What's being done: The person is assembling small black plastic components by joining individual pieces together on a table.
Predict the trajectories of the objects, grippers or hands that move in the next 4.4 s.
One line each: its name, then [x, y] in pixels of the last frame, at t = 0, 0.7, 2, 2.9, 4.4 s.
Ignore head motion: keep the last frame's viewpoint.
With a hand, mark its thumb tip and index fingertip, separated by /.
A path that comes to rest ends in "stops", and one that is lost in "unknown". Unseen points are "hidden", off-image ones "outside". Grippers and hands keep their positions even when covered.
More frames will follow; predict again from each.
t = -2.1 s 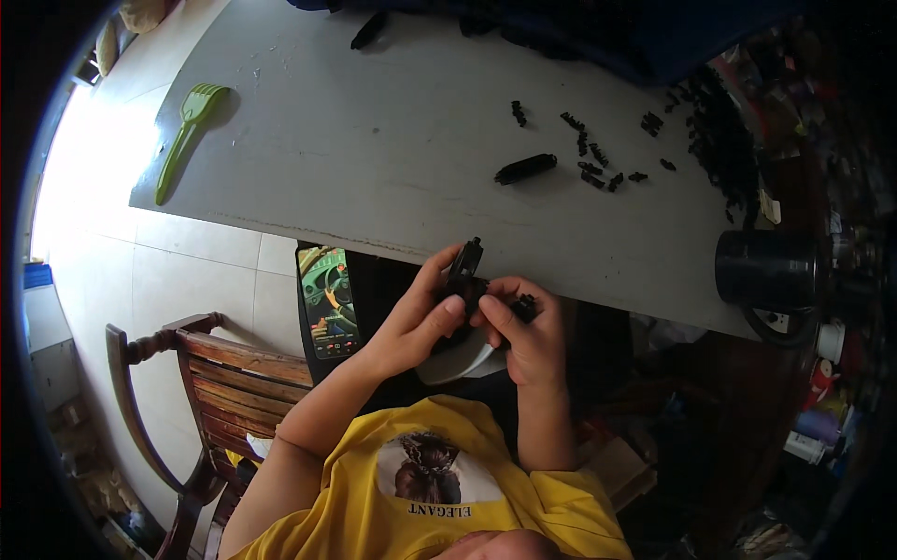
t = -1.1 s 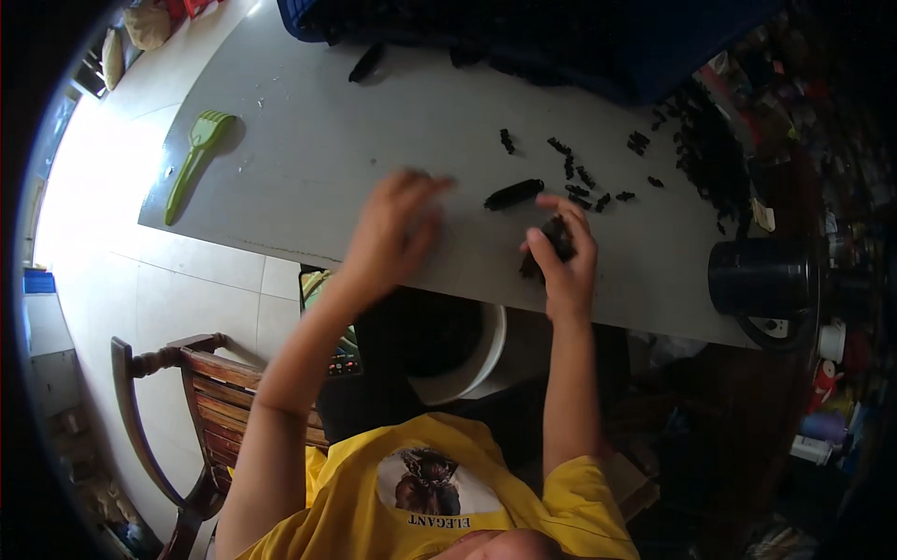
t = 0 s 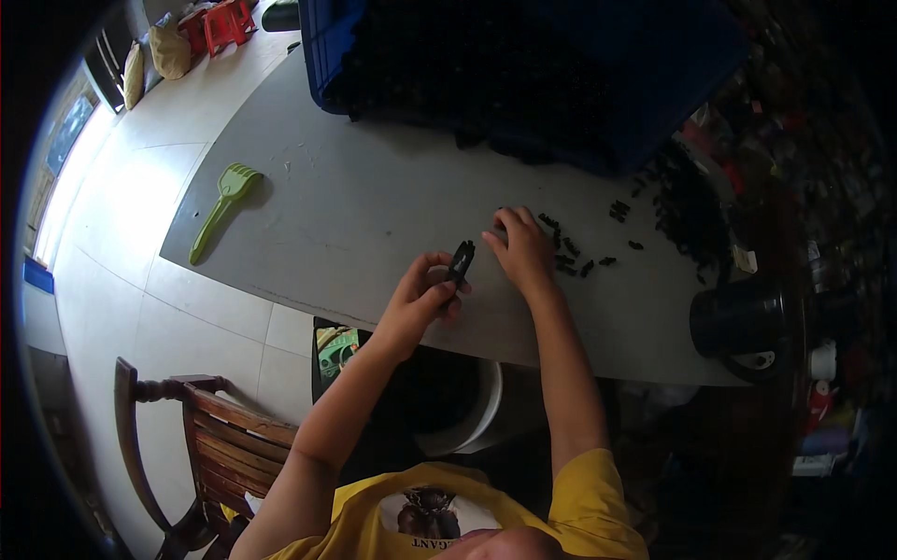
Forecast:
black oblong plastic shell: [458, 266] [468, 288] [591, 307] [554, 306] hidden
small black plastic clip: [500, 223] [490, 308] hidden hidden hidden
black oblong plastic shell: hidden hidden hidden [492, 276] [544, 315]
left hand: [447, 282]/[452, 256] [465, 311]/[465, 276] [520, 164]/[533, 149] [480, 269]/[494, 261] [532, 325]/[555, 288]
right hand: [493, 231]/[501, 222] [498, 313]/[500, 308] [578, 294]/[581, 289] [523, 297]/[530, 299] [556, 312]/[544, 306]

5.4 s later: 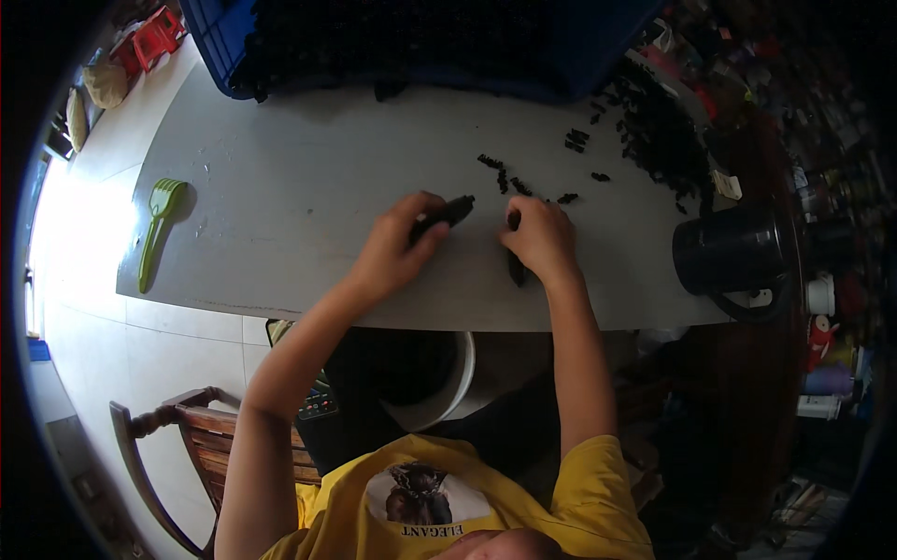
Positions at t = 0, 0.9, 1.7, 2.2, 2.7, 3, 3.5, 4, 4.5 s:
black oblong plastic shell: [516, 260] [463, 321] [461, 320] [460, 328] [458, 353] hidden hidden hidden hidden
black oblong plastic shell: [442, 218] [450, 259] [439, 261] [448, 268] [446, 310] [438, 358] hidden hidden hidden
heap of black plastic shells: [399, 39] [399, 39] [399, 39] [399, 39] [399, 39] [399, 39] [383, 18] [390, 45] [428, 74]
left hand: [442, 223]/[439, 204] [448, 281]/[453, 237] [441, 290]/[444, 227] [447, 301]/[454, 235] [438, 332]/[462, 273] [392, 295]/[419, 243] [333, 50]/[306, 31] [382, 55]/[354, 24] [428, 79]/[410, 40]
right hand: [507, 231]/[516, 221] [460, 280]/[458, 270] [456, 277]/[459, 268] [457, 285]/[453, 281] [445, 315]/[452, 298] [437, 372]/[438, 321] [437, 37]/[457, 17] [414, 40]/[437, 19] [471, 55]/[486, 36]

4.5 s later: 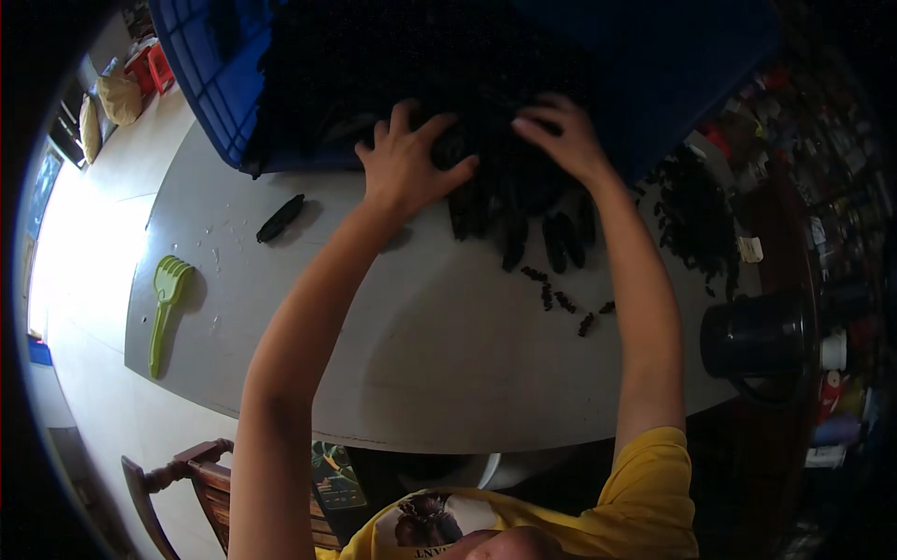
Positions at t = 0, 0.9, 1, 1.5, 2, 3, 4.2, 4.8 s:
heap of black plastic shells: [469, 161] [495, 236] [495, 250] [497, 264] [503, 248] [453, 268] [437, 255] [437, 255]
heap of small black clips: [697, 218] [697, 218] [697, 218] [697, 218] [686, 216] [552, 328] [555, 337] [555, 337]
black oblong plastic shell: hidden hidden hidden hidden hidden hidden [403, 388] [461, 458]
left hand: [469, 165]/[448, 113] [485, 227]/[492, 176] [474, 237]/[484, 187] [511, 225]/[512, 181] [581, 347]/[606, 298] [474, 346]/[513, 338] [405, 388]/[404, 354] [450, 456]/[462, 430]
right hand: [515, 134]/[528, 107] [516, 208]/[520, 179] [523, 229]/[522, 199] [560, 233]/[567, 209] [680, 198]/[695, 193] [528, 303]/[543, 272] [543, 429]/[553, 421] [494, 494]/[492, 483]

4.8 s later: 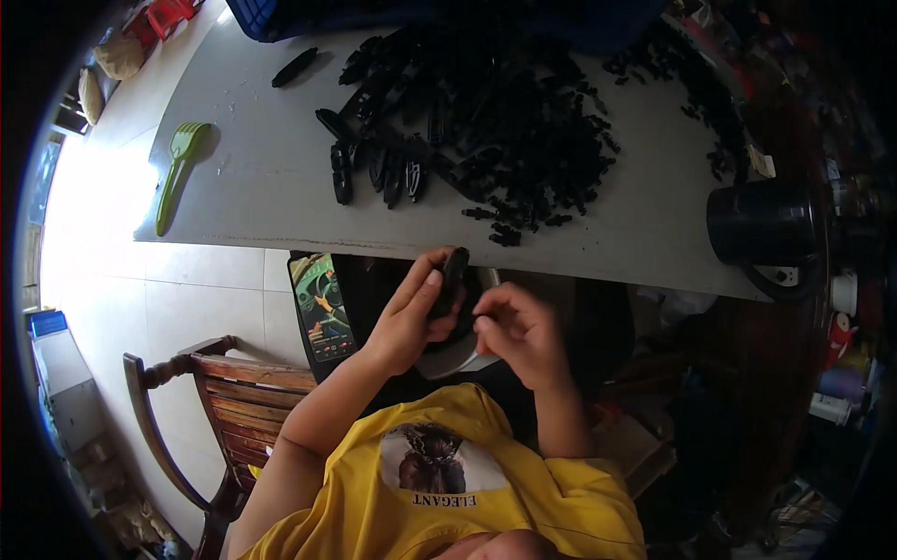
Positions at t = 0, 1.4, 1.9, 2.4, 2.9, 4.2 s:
black oblong plastic shell: [448, 281] [507, 257] [528, 305] [495, 322] hidden hidden
black oblong plastic shell: [341, 174] [335, 216] [420, 279] [449, 291] hidden hidden
black oblong plastic shell: [392, 182] [392, 182] [392, 182] [392, 182] [391, 179] [444, 265]
left hand: [436, 273]/[452, 253] [328, 229]/[334, 198] [407, 278]/[427, 267] [443, 326]/[447, 258] [395, 218]/[403, 189] [435, 298]/[432, 230]
right hand: [481, 319]/[480, 307] [493, 246]/[509, 240] [487, 300]/[487, 293] [454, 309]/[463, 281] [484, 276]/[486, 265] [449, 298]/[443, 284]

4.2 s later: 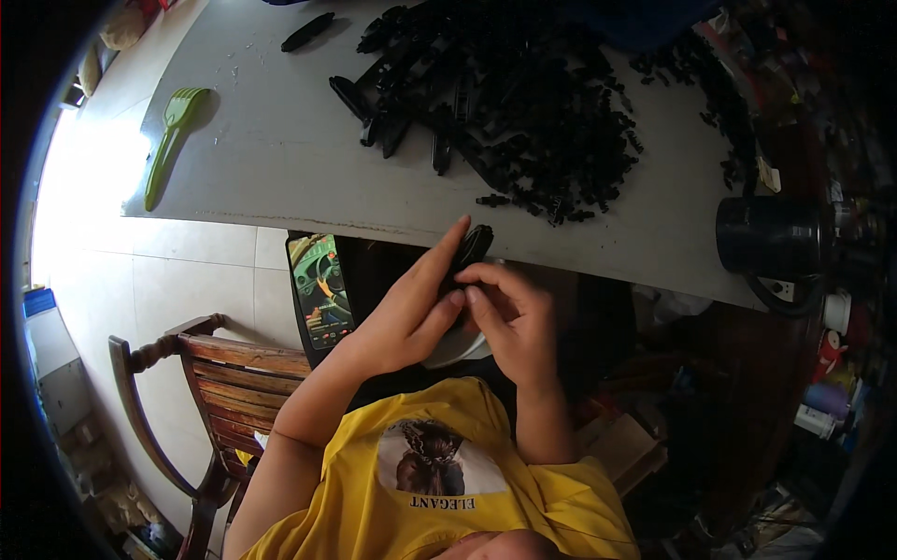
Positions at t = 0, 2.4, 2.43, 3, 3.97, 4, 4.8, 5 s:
black oblong plastic shell: hidden [443, 139] [443, 139] [422, 146] [472, 267] [474, 270] hidden hidden
small black plastic clip: hidden hidden hidden hidden [475, 213] [475, 213] [482, 213] [496, 240]
left hand: [454, 291]/[456, 217] [456, 235]/[487, 187] [443, 206]/[473, 162] [423, 168]/[418, 124] [461, 299]/[468, 231] [460, 304]/[470, 236] [465, 168]/[439, 161] [461, 182]/[440, 172]
right hand: [469, 291]/[463, 276] [545, 255]/[538, 259] [560, 248]/[550, 251] [538, 217]/[549, 215] [470, 283]/[475, 275] [471, 282]/[476, 274] [484, 222]/[496, 214] [498, 243]/[504, 244]

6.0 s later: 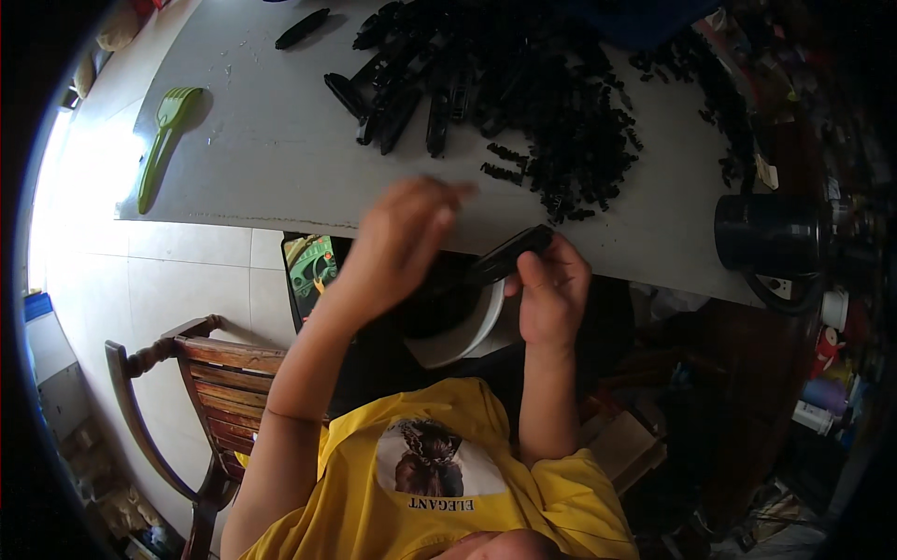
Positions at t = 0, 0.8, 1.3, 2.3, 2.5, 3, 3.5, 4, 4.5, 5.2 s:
black oblong plastic shell: [437, 125] [438, 218] [457, 227] [526, 199] [537, 195] [506, 271] [475, 322] hidden hidden hidden
black oblong plastic shell: hidden [372, 119] [372, 119] [379, 112] [368, 127] [429, 195] [463, 265] hidden hidden hidden
black oblong plastic shell: [399, 122] [399, 122] [399, 122] [399, 122] [399, 122] [399, 122] [399, 122] [384, 113] [406, 207] [464, 265]
small black plastic clip: hidden hidden [494, 150] [494, 150] [494, 150] [494, 150] [494, 150] [490, 152] [461, 242] hidden
left hand: [440, 218]/[463, 182] [448, 241]/[442, 205] [447, 265]/[456, 191] [370, 130]/[356, 113] [368, 150]/[352, 125] [441, 232]/[429, 171] [441, 300]/[461, 232] [393, 153]/[395, 129] [400, 216]/[414, 185] [451, 292]/[469, 217]
right hand: [523, 256]/[523, 236] [503, 174]/[508, 165] [461, 258]/[458, 238] [525, 181]/[525, 167] [506, 183]/[512, 178] [459, 243]/[462, 237] [451, 276]/[454, 261] [485, 153]/[499, 144] [468, 254]/[472, 242] [463, 257]/[466, 248]

